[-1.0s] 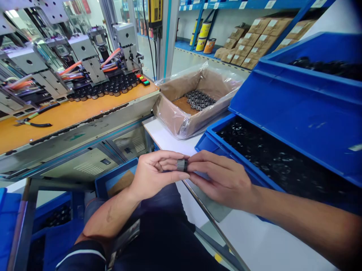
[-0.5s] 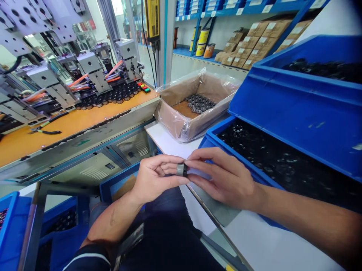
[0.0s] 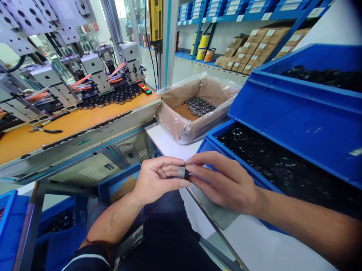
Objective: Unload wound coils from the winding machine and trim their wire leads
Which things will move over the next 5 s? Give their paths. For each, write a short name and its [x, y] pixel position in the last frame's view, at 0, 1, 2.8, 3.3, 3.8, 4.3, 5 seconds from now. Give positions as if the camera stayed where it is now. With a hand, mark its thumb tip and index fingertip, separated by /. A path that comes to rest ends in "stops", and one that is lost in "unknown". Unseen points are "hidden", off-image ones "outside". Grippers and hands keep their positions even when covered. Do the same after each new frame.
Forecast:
gray metal stator core: [182, 172] [180, 176] [155, 163] [165, 162] [184, 169] [185, 173] [188, 171]
black plastic end cap: [187, 174] [185, 179] [158, 164] [161, 163] [180, 170] [181, 172] [185, 172]
left hand: [191, 191]/[184, 164] [189, 194]/[186, 168] [167, 178]/[165, 158] [174, 176]/[169, 155] [196, 186]/[190, 162] [197, 190]/[190, 166] [203, 191]/[191, 167]
right hand: [191, 175]/[186, 169] [196, 181]/[186, 178] unknown

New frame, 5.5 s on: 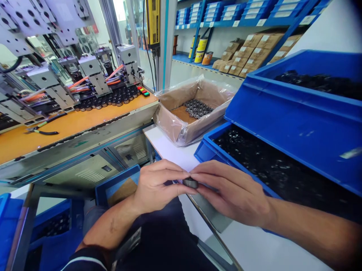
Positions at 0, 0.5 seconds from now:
gray metal stator core: [191, 183] [192, 175]
black plastic end cap: [191, 179] [192, 171]
left hand: [195, 191]/[195, 176] [190, 179]/[190, 160]
right hand: [198, 182]/[189, 179] [193, 176]/[190, 170]

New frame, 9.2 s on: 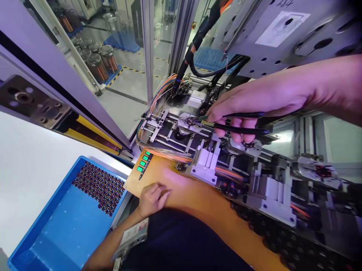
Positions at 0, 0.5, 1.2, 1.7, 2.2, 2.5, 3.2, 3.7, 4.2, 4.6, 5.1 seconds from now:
black-handled wire cutters: [208, 123] [233, 108] [290, 147] [339, 137] outside outside outside outside outside outside [210, 206]
right hand: [209, 120]/[214, 132] [238, 113]/[244, 126] [290, 148]/[316, 166] [359, 148]/outside outside outside outside outside outside outside [215, 223]/[209, 208]

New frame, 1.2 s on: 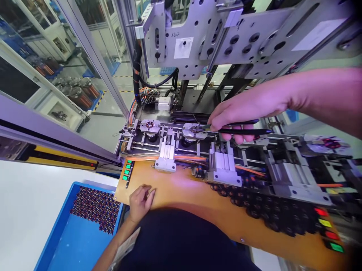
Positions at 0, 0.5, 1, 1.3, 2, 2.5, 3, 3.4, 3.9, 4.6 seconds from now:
black-handled wire cutters: [209, 129] [223, 115] [290, 130] [288, 132] outside outside outside outside [187, 194] [182, 180]
left hand: [153, 192]/[152, 188] [152, 192]/[152, 189] [154, 191]/[153, 187] [155, 191]/[153, 187] [155, 191]/[153, 187] [157, 191]/[152, 186] [156, 190]/[152, 186] [156, 190]/[152, 186] [157, 190]/[152, 185] [176, 205]/[171, 195]
right hand: [211, 129]/[223, 138] [237, 119]/[240, 129] [295, 131]/[311, 142] [294, 133]/[319, 142] outside outside outside outside [192, 209]/[188, 197] [187, 193]/[188, 190]

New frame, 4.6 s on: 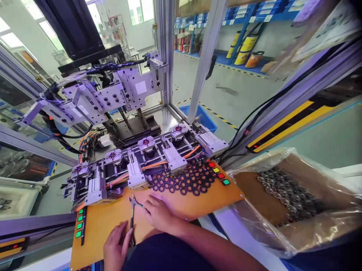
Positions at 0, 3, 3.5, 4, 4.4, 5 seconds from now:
wound copper coil: [78, 169] [78, 169] [78, 169] [78, 169] [78, 169] [84, 175]

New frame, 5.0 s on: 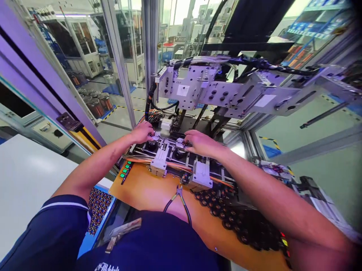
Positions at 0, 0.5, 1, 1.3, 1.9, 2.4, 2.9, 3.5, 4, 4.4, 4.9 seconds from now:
wound copper coil: [153, 135] [158, 132] [145, 176] [145, 183] [149, 183] [149, 183] [149, 183] hidden hidden hidden hidden
wound copper coil: [184, 142] [187, 138] [178, 155] [172, 165] [160, 186] [160, 186] [160, 186] hidden hidden hidden hidden
wound copper coil: [239, 150] [239, 150] [239, 150] [239, 150] [239, 153] [241, 151] [152, 194] hidden hidden hidden hidden
wound copper coil: [274, 166] [274, 166] [274, 166] [274, 166] [282, 165] [275, 162] [272, 175] [173, 214] [165, 221] [164, 219] [164, 222]
left hand: [153, 140]/[153, 137] [160, 131]/[153, 129] [143, 179]/[144, 178] [146, 185]/[146, 184] [228, 157]/[230, 150] [233, 154]/[232, 150] [152, 195]/[151, 198] [171, 229]/[181, 203] [160, 229]/[170, 208] [158, 226]/[167, 209] [162, 230]/[170, 211]
right hand: [184, 148]/[184, 143] [182, 146]/[182, 141] [165, 179]/[165, 176] [155, 194]/[157, 191] [279, 168]/[284, 164] [271, 165]/[273, 163] [275, 178]/[266, 178] [174, 229]/[169, 227] [178, 239]/[171, 237] [173, 235]/[167, 234] [169, 231]/[163, 234]

